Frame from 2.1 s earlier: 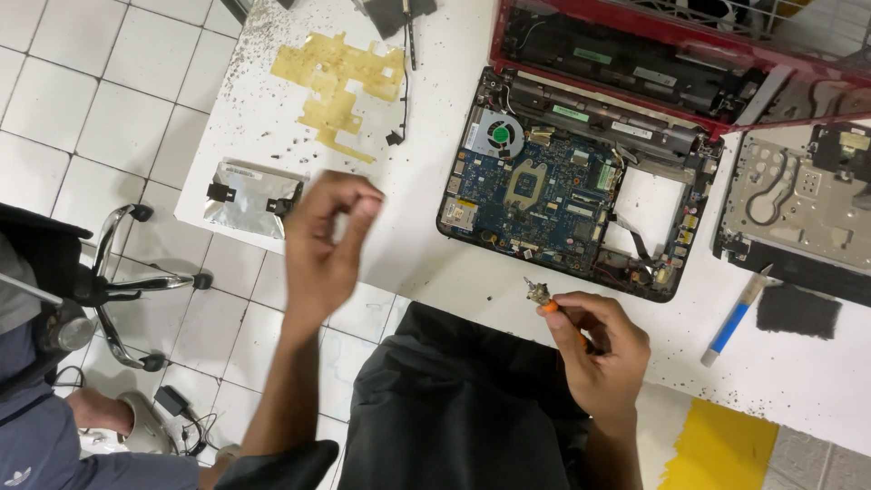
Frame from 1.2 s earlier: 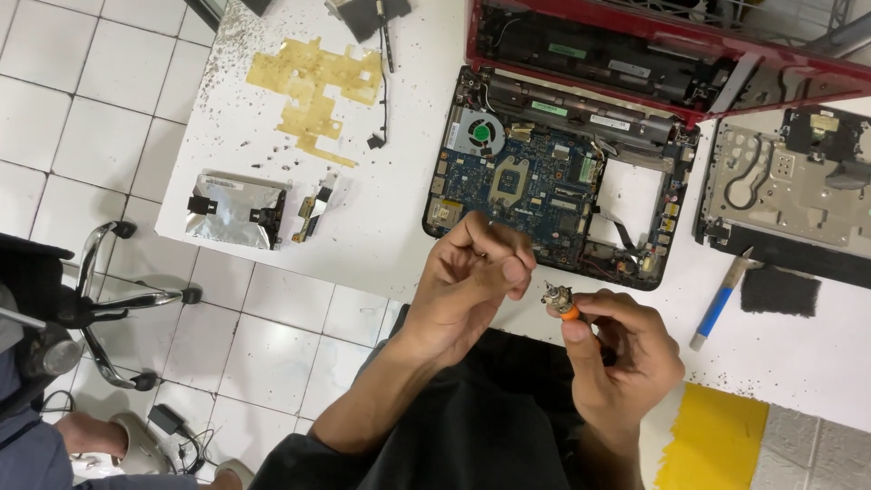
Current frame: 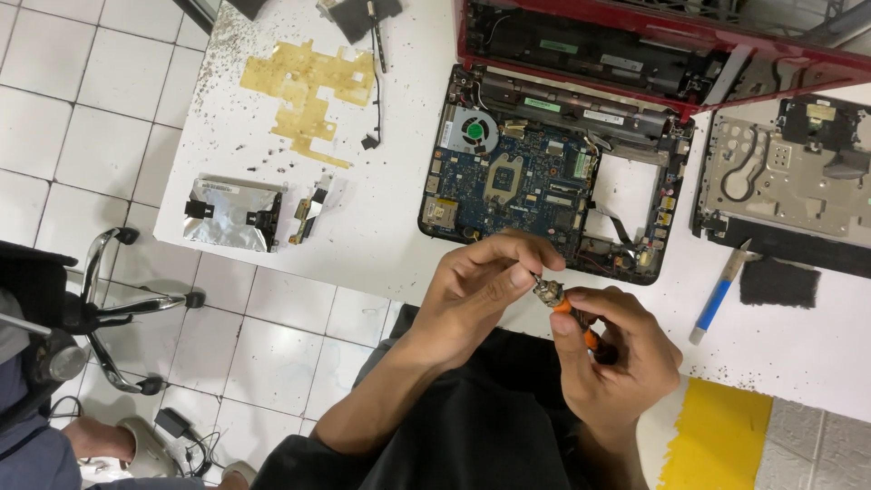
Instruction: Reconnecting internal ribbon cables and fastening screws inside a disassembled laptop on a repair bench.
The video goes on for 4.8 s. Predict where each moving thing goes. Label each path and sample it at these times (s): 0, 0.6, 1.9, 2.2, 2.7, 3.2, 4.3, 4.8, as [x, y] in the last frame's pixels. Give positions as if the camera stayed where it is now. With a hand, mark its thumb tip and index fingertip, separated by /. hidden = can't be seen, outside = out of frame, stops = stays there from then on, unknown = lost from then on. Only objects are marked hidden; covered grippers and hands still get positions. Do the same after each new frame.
orange and black screwdriver: [577, 323] [580, 319] [751, 357] [765, 246] [696, 155] [671, 139] [651, 141] [642, 137]
left hand: [529, 275]/[541, 273] [531, 274]/[546, 269] [627, 259]/[638, 241] [597, 180]/[588, 158] [576, 152]/[586, 158] [573, 148]/[586, 158] [564, 151]/[597, 146] [561, 146]/[594, 148]
right hand: [560, 313]/[582, 298] [558, 310]/[581, 298] [730, 342]/[760, 341] [741, 242]/[755, 235] [684, 157]/[681, 151] [658, 143]/[656, 135] [631, 147]/[634, 139] [629, 145]/[632, 138]

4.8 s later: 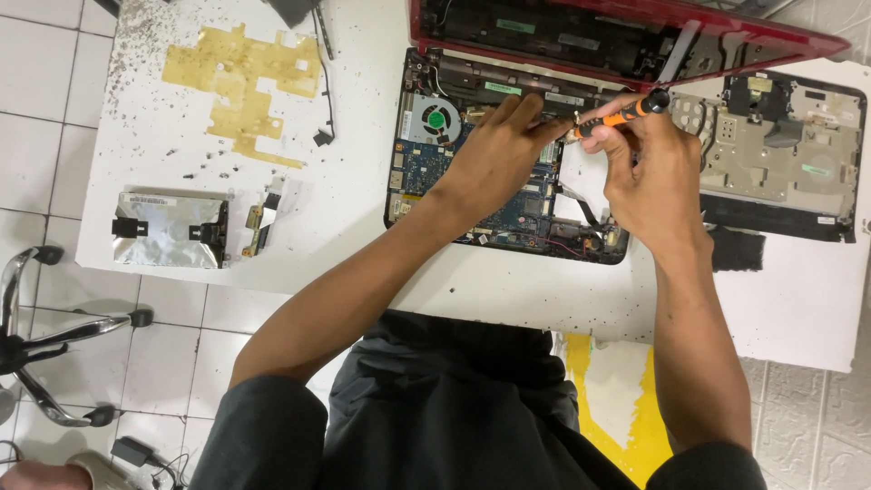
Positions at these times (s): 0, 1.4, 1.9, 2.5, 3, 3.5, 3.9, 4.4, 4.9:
orange and black screwdriver: [615, 117] [602, 139] [611, 130] [603, 131] [583, 133] [598, 127] [595, 131] [576, 131] [566, 133]
left hand: [531, 129]/[565, 129] [524, 142]/[570, 125] [529, 147]/[564, 126] [529, 145]/[567, 128] [529, 142]/[556, 131] [529, 144]/[565, 129] [530, 144]/[564, 127] [528, 141]/[555, 119] [534, 136]/[550, 122]
right hand: [602, 126]/[605, 118] [591, 154]/[605, 135] [596, 144]/[613, 121] [598, 139]/[601, 125] [595, 127]/[599, 130] [620, 131]/[607, 125] [609, 135]/[609, 121] [593, 134]/[604, 108] [604, 125]/[603, 111]

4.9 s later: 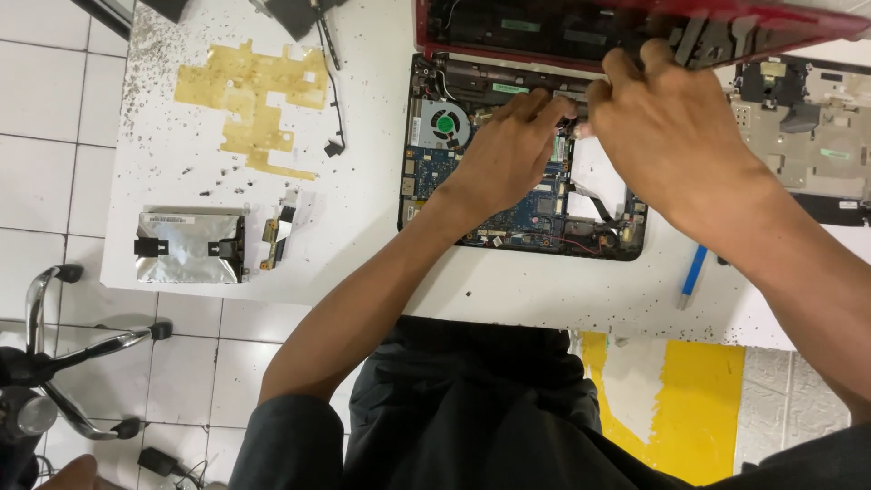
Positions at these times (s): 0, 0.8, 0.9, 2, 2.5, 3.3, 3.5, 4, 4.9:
orange and black screwdriver: [581, 127] [584, 126] [585, 131] hidden hidden [588, 145] [592, 152] [602, 256] [579, 262]
left hand: [548, 131]/[563, 116] [545, 133]/[562, 120] [546, 133]/[566, 114] [553, 128]/[568, 102] [549, 130]/[565, 116] [551, 128]/[570, 114] [551, 129]/[569, 112] [560, 128]/[575, 111] [590, 133]/[583, 129]
right hand: [620, 117]/[619, 102] [624, 126]/[624, 136] [632, 126]/[606, 130] [632, 120]/[617, 138] [601, 128]/[618, 133] [597, 146]/[635, 143] [612, 150]/[627, 156] [588, 269]/[580, 241] [593, 146]/[601, 136]

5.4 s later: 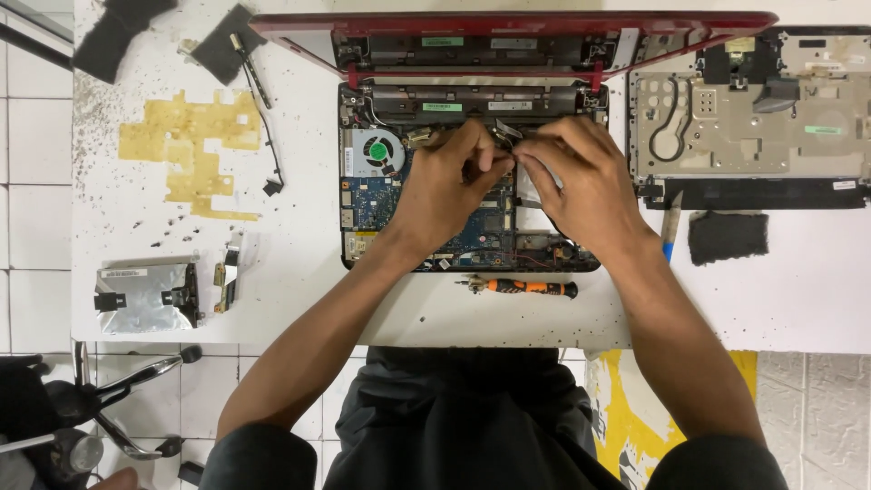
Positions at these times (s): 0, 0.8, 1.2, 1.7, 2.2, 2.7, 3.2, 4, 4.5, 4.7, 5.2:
black cable with gold connector: [506, 131] [527, 123] [508, 132] [507, 131] [507, 133] [506, 132] [503, 133] [498, 135] [529, 139] [550, 128] [547, 119]
left hand: [504, 162]/[484, 161] [501, 154]/[492, 146] [502, 146]/[499, 149] [504, 153]/[500, 152] [510, 155]/[498, 150] [508, 158]/[489, 151] [504, 157]/[498, 153] [511, 154]/[478, 138] [523, 126]/[526, 132] [530, 110]/[535, 115] [481, 131]/[479, 139]
right hand: [521, 153]/[521, 152] [519, 150]/[523, 146] [520, 165]/[525, 163] [539, 154]/[537, 146] [545, 154]/[527, 155] [541, 157]/[522, 159] [543, 155]/[525, 152] [517, 149]/[520, 148] [521, 176]/[530, 163] [519, 155]/[520, 151] [505, 163]/[516, 146]

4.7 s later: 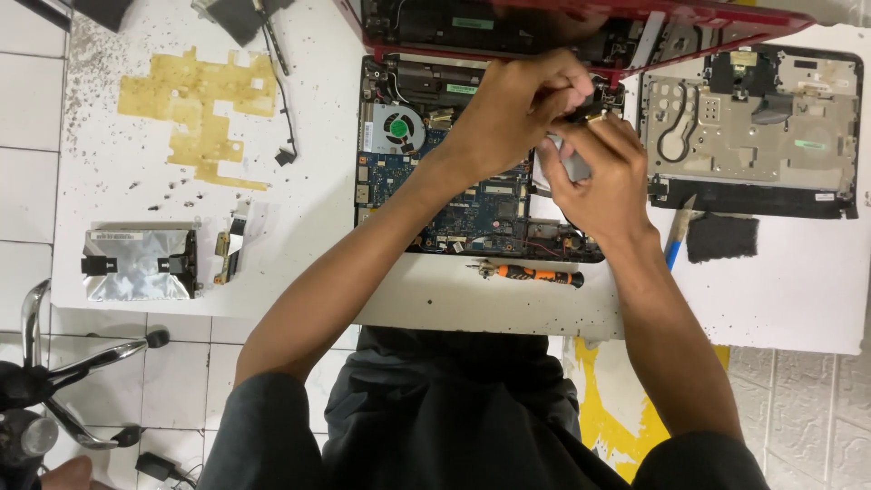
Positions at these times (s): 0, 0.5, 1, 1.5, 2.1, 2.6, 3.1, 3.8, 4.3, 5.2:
black cable with gold connector: [585, 114] [577, 107] [586, 107] [573, 100] [590, 106] [583, 106] [600, 106] [602, 108] [594, 122] [601, 101]
left hand: [571, 93]/[577, 98] [512, 114]/[509, 122] [458, 109]/[490, 112] [446, 109]/[486, 104] [463, 111]/[494, 109] [475, 119]/[497, 99] [479, 112]/[504, 102] [487, 114]/[511, 108] [491, 123]/[512, 110] [496, 127]/[520, 110]
right hand: [547, 140]/[550, 136] [532, 148]/[545, 132] [547, 135]/[539, 121] [526, 145]/[532, 120] [537, 133]/[541, 109] [548, 137]/[539, 124] [541, 131]/[543, 120] [546, 145]/[548, 129] [546, 132]/[542, 122] [564, 130]/[567, 125]

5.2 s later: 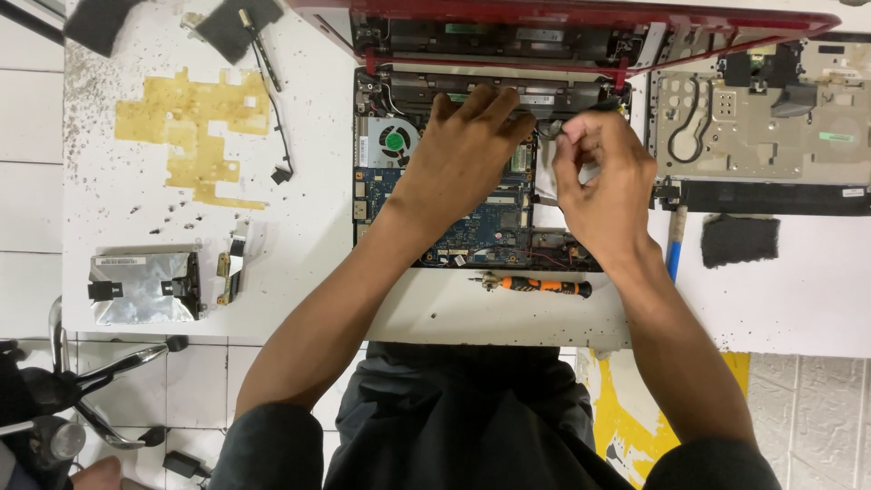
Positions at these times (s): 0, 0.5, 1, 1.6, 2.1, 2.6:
black cable with gold connector: [603, 109] [589, 108] [587, 114] [575, 115] [582, 107] [591, 99]
left hand: [493, 137]/[518, 119] [498, 137]/[522, 127] [503, 140]/[527, 125] [490, 143]/[523, 126] [492, 142]/[518, 127] [524, 155]/[521, 128]
right hand: [564, 139]/[567, 135] [577, 151]/[552, 137] [545, 153]/[547, 136] [543, 153]/[544, 139] [539, 152]/[547, 141] [550, 149]/[549, 141]

